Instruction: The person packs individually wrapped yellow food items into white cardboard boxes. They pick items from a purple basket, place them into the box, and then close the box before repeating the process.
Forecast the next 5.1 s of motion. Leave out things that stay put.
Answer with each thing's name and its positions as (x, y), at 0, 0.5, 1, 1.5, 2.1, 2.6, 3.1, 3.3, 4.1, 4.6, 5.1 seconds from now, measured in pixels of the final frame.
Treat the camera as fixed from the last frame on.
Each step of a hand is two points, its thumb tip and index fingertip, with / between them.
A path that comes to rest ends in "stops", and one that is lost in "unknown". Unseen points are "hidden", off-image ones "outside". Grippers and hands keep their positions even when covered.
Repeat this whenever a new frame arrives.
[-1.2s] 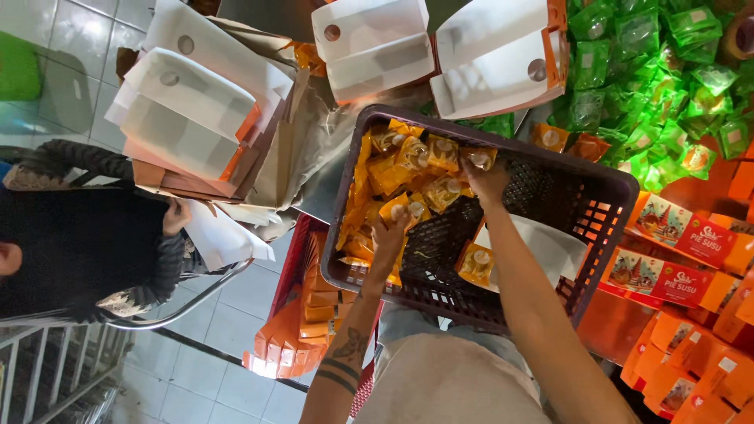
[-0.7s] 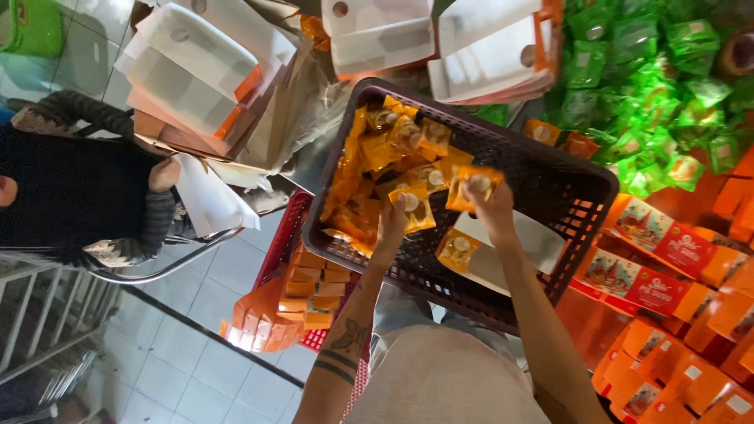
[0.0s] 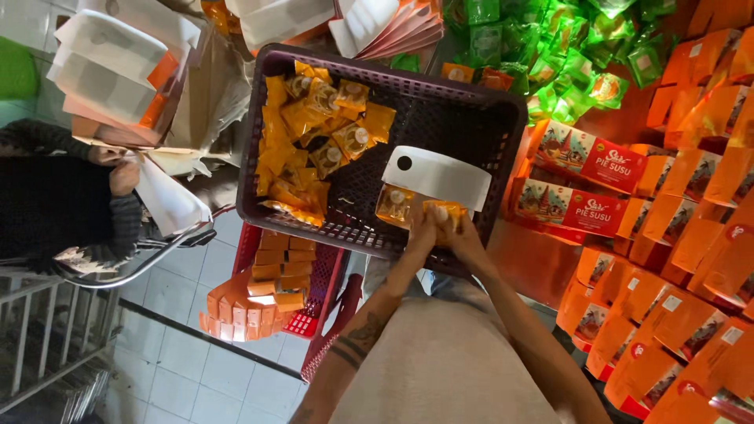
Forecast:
white and red cardboard pie box: (432, 192) (432, 192) (433, 193) (440, 193) (440, 193) (440, 193) (440, 193) (440, 193) (431, 197) (402, 190) (401, 180)
yellow wrapped pie packet: (426, 211) (398, 204) (395, 209) (395, 209) (395, 209) (395, 209) hidden hidden hidden hidden hidden
yellow wrapped pie packet: (448, 216) (423, 209) (422, 212) hidden hidden hidden hidden hidden hidden hidden hidden
yellow wrapped pie packet: hidden hidden hidden (312, 97) (293, 151) (309, 158) (357, 180) (395, 192) (421, 217) (391, 199) (391, 199)
yellow wrapped pie packet: (352, 97) (352, 97) (352, 97) (350, 98) (342, 137) (325, 134) (377, 185) (420, 195) (447, 223) (416, 199) (416, 199)
left hand: (430, 204)/(421, 199) (404, 211)/(389, 207) (386, 213)/(381, 197) (309, 120)/(294, 86) (288, 138)/(293, 162) (301, 159)/(295, 149) (342, 170)/(349, 181) (384, 172)/(395, 188) (394, 208)/(379, 196) (354, 198)/(352, 202) (352, 190)/(349, 189)
right hand: (442, 214)/(444, 214) (411, 204)/(414, 200) (425, 209)/(445, 208) (329, 120)/(343, 93) (337, 142)/(322, 123) (320, 144)/(324, 122) (357, 188)/(370, 183) (405, 199)/(414, 189) (440, 225)/(457, 223) (421, 205)/(437, 210) (412, 200)/(425, 187)

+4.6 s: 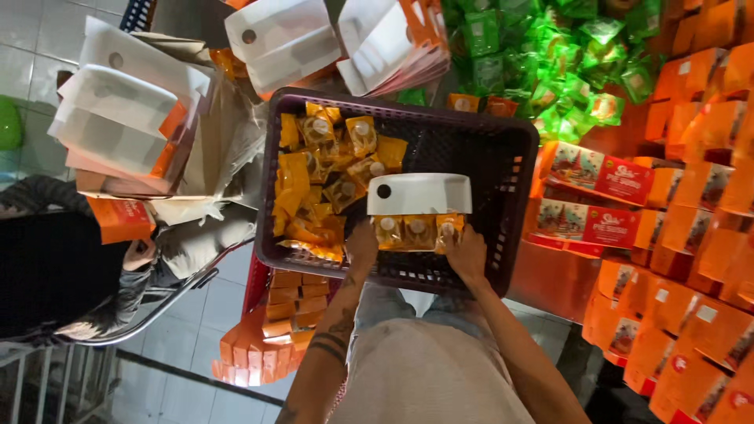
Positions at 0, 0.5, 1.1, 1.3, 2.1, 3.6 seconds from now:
white and red cardboard pie box: (419, 212) (419, 203) (419, 202) (421, 200) (417, 211) (605, 173)
left hand: (376, 225)/(373, 229) (373, 217)/(369, 216) (386, 196)/(368, 172) (378, 192)/(371, 164) (382, 233)/(389, 196) (411, 233)/(378, 194)
right hand: (448, 228)/(462, 231) (437, 224)/(448, 210) (437, 223)/(463, 198) (454, 203)/(480, 178) (441, 242)/(447, 199) (591, 226)/(648, 203)

